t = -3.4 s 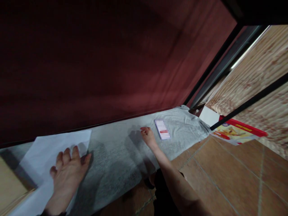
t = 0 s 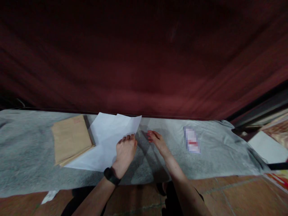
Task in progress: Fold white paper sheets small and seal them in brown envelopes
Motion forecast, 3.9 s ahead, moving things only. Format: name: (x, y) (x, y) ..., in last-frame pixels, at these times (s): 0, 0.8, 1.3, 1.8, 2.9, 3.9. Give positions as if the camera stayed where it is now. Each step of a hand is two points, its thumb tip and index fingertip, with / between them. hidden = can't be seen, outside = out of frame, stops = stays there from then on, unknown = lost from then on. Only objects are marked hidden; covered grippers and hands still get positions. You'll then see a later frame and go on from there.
white paper sheet: (118, 142) (147, 142) (148, 143) (147, 142) (150, 124) (148, 151)
left hand: (132, 140)/(133, 139) (133, 140)/(132, 133) (131, 143)/(135, 136) (146, 143)/(148, 134) (137, 124)/(134, 122) (136, 148)/(144, 145)
right hand: (150, 133)/(147, 133) (159, 134)/(159, 133) (160, 137)/(161, 130) (148, 138)/(146, 132) (170, 123)/(169, 123) (161, 145)/(156, 138)

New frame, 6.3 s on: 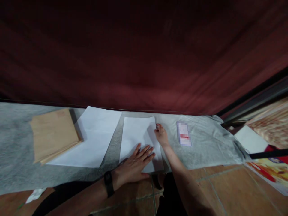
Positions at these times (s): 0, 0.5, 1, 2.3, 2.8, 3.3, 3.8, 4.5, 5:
left hand: (150, 176)/(156, 156) (148, 155)/(152, 144) (137, 138)/(135, 128) (133, 129)/(130, 120) (143, 152)/(144, 140) (134, 155)/(133, 141) (141, 173)/(145, 157) (133, 160)/(132, 162) unknown
right hand: (157, 130)/(156, 125) (152, 128)/(153, 122) (148, 136)/(151, 127) (153, 129)/(157, 123) (145, 149)/(145, 138) (156, 148)/(158, 137) (155, 151)/(155, 140) (162, 155)/(157, 149) (161, 156)/(157, 154)

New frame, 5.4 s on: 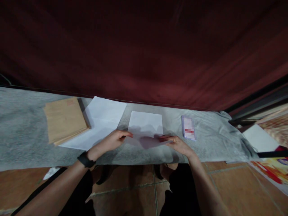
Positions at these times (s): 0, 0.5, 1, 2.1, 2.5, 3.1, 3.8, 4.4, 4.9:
white paper sheet: (146, 131) (148, 122) (148, 122) (146, 124) stops
left hand: (128, 139)/(133, 139) (131, 127)/(126, 131) (132, 126)/(130, 129) (146, 130)/(147, 120) (142, 128)/(141, 119) (137, 125)/(134, 117) (140, 123)/(138, 115) (141, 129)/(140, 120) (137, 132)/(136, 122)
right hand: (163, 144)/(162, 146) (163, 132)/(162, 136) (163, 130)/(162, 133) (145, 124)/(144, 117) (146, 127)/(148, 120) (158, 124)/(161, 118) (149, 123)/(152, 116) (150, 127)/(153, 119) (153, 132)/(156, 124)

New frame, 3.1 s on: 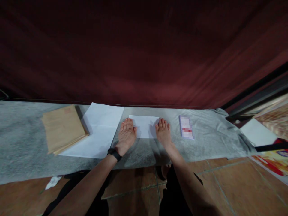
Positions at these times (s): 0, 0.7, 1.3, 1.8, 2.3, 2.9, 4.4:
left hand: (136, 128)/(132, 120) (138, 126)/(136, 118) (140, 132)/(138, 123) (136, 135)/(134, 125) (142, 128)/(142, 119) (138, 125)/(135, 117) (134, 129)/(135, 121)
right hand: (156, 125)/(159, 120) (147, 125)/(150, 118) (148, 130)/(151, 121) (151, 134)/(154, 126) (147, 126)/(148, 119) (149, 124)/(152, 118) (145, 133)/(145, 125)

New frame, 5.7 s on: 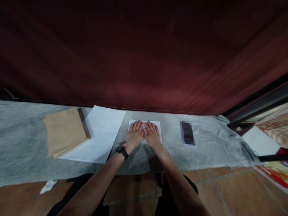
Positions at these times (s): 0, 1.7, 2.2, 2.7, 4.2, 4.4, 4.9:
left hand: (142, 132)/(143, 123) (150, 144)/(154, 152) (144, 140)/(142, 131) (140, 136)/(140, 126) (138, 132)/(137, 123) (136, 132)/(134, 123) (134, 135)/(132, 126)

